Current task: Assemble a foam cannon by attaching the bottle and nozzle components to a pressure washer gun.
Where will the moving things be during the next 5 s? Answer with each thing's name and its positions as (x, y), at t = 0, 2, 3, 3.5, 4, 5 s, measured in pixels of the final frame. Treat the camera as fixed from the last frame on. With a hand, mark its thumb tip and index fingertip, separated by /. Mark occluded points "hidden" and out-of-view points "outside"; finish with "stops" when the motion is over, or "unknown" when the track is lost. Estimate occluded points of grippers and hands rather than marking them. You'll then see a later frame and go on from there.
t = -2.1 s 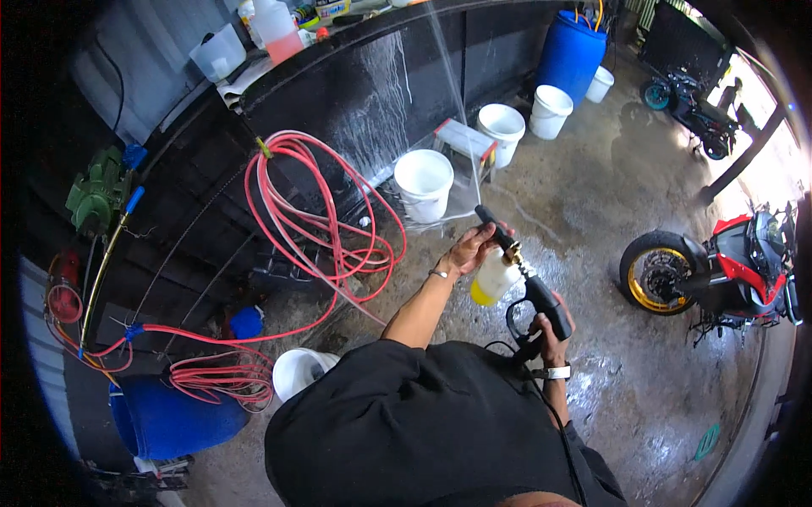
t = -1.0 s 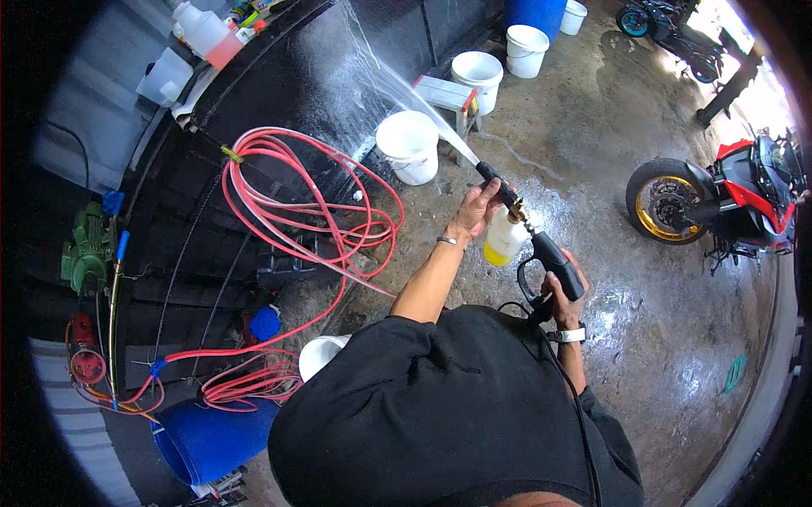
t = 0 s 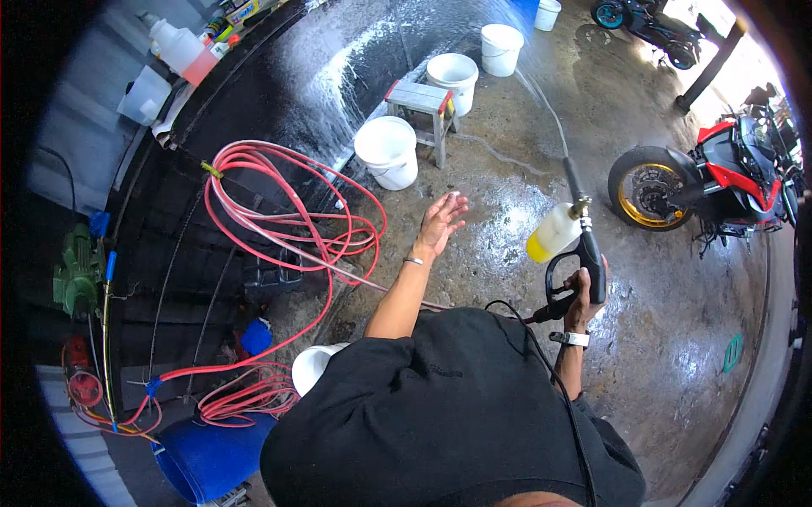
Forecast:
black pressure washer gun: (589, 266) (402, 344) (416, 371) (435, 366) (479, 364) (476, 333)
translucent bottle of yellow soap: (553, 233) (379, 305) (394, 329) (404, 322) (451, 309) (430, 280)
black and brass foam nozzle: (576, 190) (359, 265) (401, 273) (411, 271) (484, 278) (443, 233)
left hand: (453, 197)/(459, 196) (379, 157)/(396, 165) (403, 218)/(422, 248) (422, 231)/(437, 267) (369, 238)/(377, 240) (365, 256)/(369, 260)
right hand: (584, 271)/(600, 258) (400, 345)/(416, 319) (407, 356)/(431, 337) (425, 364)/(452, 346) (467, 369)/(494, 360) (464, 340)/(490, 320)

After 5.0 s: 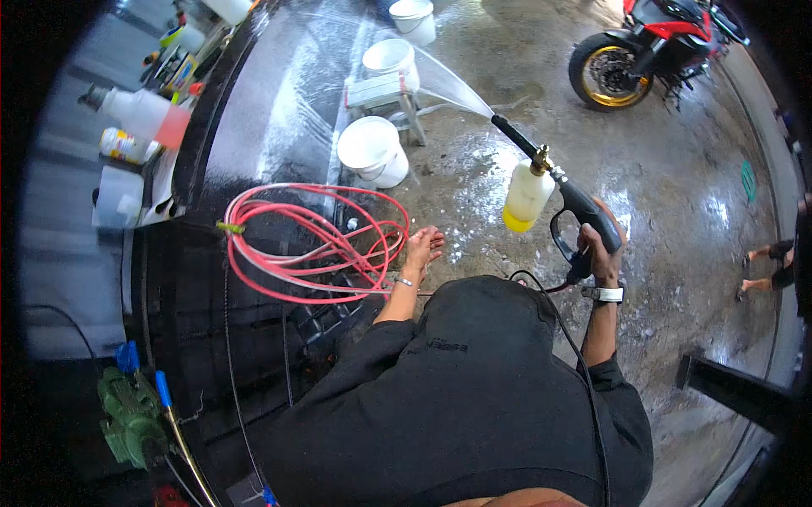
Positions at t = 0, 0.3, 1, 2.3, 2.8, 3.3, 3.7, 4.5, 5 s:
black pressure washer gun: (589, 218) (621, 232) (628, 303) (705, 325) (664, 282) (624, 76) stops
translucent bottle of yellow soap: (527, 195) (556, 199) (527, 243) (624, 196) (598, 197) (601, 121) stops
black and brass foam nozzle: (523, 143) (571, 145) (518, 185) (650, 168) (613, 159) (608, 67) stops
left hand: (432, 229)/(436, 232) (441, 223)/(444, 228) (496, 162)/(509, 171) (661, 161)/(655, 160) (620, 143)/(610, 143) (512, 117)/(521, 123) (479, 211)/(484, 216) (459, 343)/(458, 346) (462, 331)/(466, 337)
right hand: (584, 228)/(590, 202) (605, 239)/(616, 220) (548, 280)/(565, 250) (605, 303)/(604, 293) (584, 296)/(585, 289) (560, 278)/(560, 270) (555, 272)/(554, 264) (577, 288)/(574, 282) (575, 296)/(572, 287)

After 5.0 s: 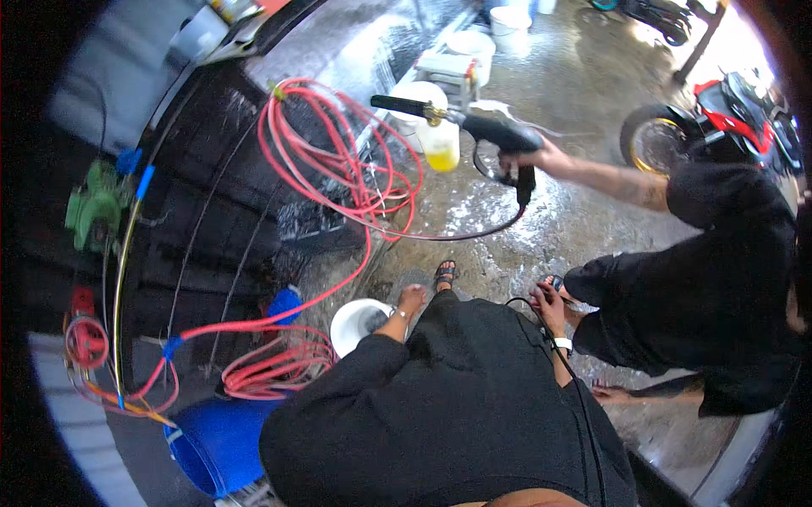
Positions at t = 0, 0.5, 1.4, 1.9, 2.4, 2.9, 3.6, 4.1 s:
black pressure washer gun: (505, 137) (464, 267) (490, 144) (477, 118) (466, 76) (461, 68) (569, 17) (565, 38)
translucent bottle of yellow soap: (440, 144) (405, 278) (439, 84) (455, 82) (404, 103) (416, 107) (488, 63) (480, 44)
black and brass foam nozzle: (409, 108) (373, 240) (405, 59) (443, 82) (396, 91) (361, 103) (475, 90) (440, 60)
left hand: (420, 283)/(421, 292) (360, 234)/(371, 230) (370, 16)/(374, 21) (416, 18)/(416, 24) (393, 44)/(387, 58) (404, 23)/(385, 59) outside/(490, 6) outside
right hand: (537, 291)/(537, 283) (487, 294)/(488, 261) (508, 96)/(453, 88) (443, 42)/(427, 56) (426, 51)/(426, 65) (436, 50)/(436, 70) (503, 42)/(492, 52) (494, 24)/(490, 31)

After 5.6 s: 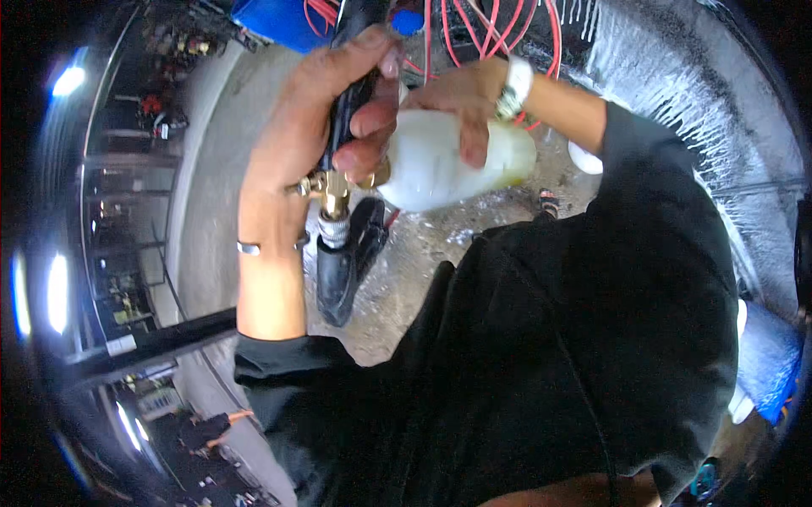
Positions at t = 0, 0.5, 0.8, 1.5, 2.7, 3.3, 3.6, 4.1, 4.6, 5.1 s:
black pressure washer gun: (340, 273) (357, 238) (337, 262) (373, 227) (444, 56) (613, 134) (626, 216) (582, 181) (560, 163) (556, 175)
translucent bottle of yellow soap: (450, 160) (455, 114) (466, 158) (477, 118) hidden hidden hidden hidden hidden hidden
black and brass foam nozzle: (348, 120) (371, 46) (380, 95) (263, 80) outside outside (627, 44) (549, 46) (547, 23) (529, 35)
left hand: (369, 26)/(388, 70) outside/(418, 2) (436, 9)/(432, 61) (202, 43)/(238, 25) unknown
right hand: (471, 185)/(401, 163) (490, 140)/(424, 49) (484, 205)/(404, 129) (468, 155)/(470, 54) unknown

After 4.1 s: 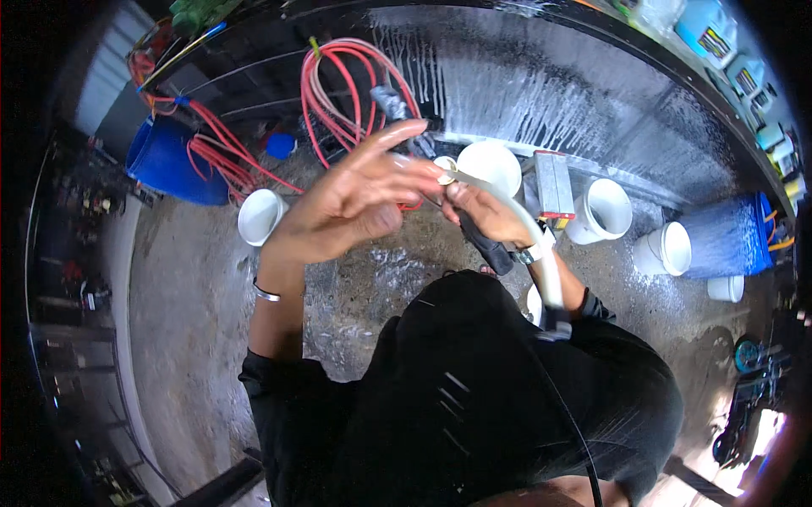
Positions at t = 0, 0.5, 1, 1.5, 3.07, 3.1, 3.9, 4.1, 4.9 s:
black pressure washer gun: (485, 241) (461, 237) (462, 248) (456, 262) (515, 113) (514, 112) (505, 124) (497, 135) (472, 248)
black and brass foam nozzle: (416, 142) (413, 122) (400, 139) (367, 159) outside outside outside stops
black and brass foam nozzle: outside outside outside outside outside outside outside (337, 74) (381, 169)
left hand: (393, 207)/(407, 139) (420, 145)/(419, 133) (413, 144)/(423, 138) (391, 164)/(394, 145) outside outside outside (309, 63)/(321, 72) (395, 140)/(396, 146)
right hand: (453, 184)/(443, 195) (448, 163)/(426, 188) (441, 190)/(425, 208) (429, 206)/(407, 223) (494, 81)/(482, 92) (496, 82)/(484, 94) (478, 88)/(467, 99) (467, 99)/(454, 116) (439, 190)/(427, 203)

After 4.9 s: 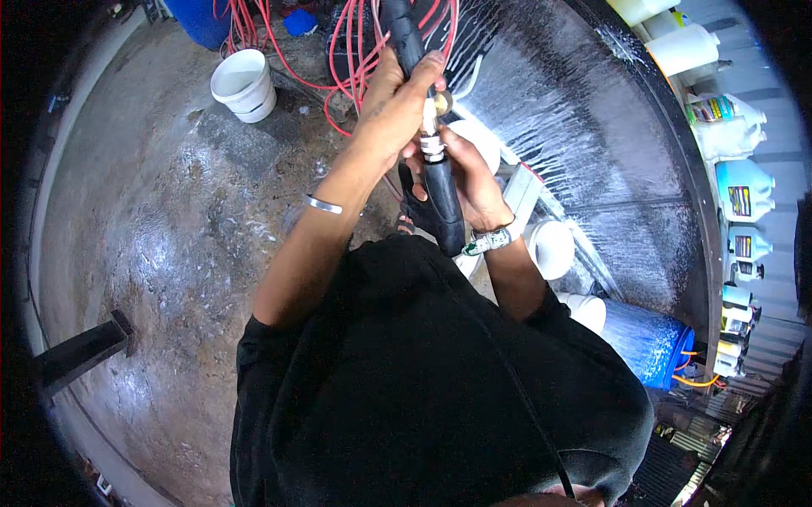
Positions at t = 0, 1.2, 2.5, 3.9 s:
black pressure washer gun: (440, 205) (457, 183) (338, 306) (325, 134)
black and brass foam nozzle: (416, 66) (480, 105) (427, 211) (412, 71)
left hand: (440, 55)/(432, 63) (490, 95)/(482, 102) (418, 212)/(417, 233) (458, 70)/(442, 85)
right hand: (444, 130)/(422, 135) (437, 187)/(466, 188) (319, 290)/(334, 296) (312, 132)/(340, 140)

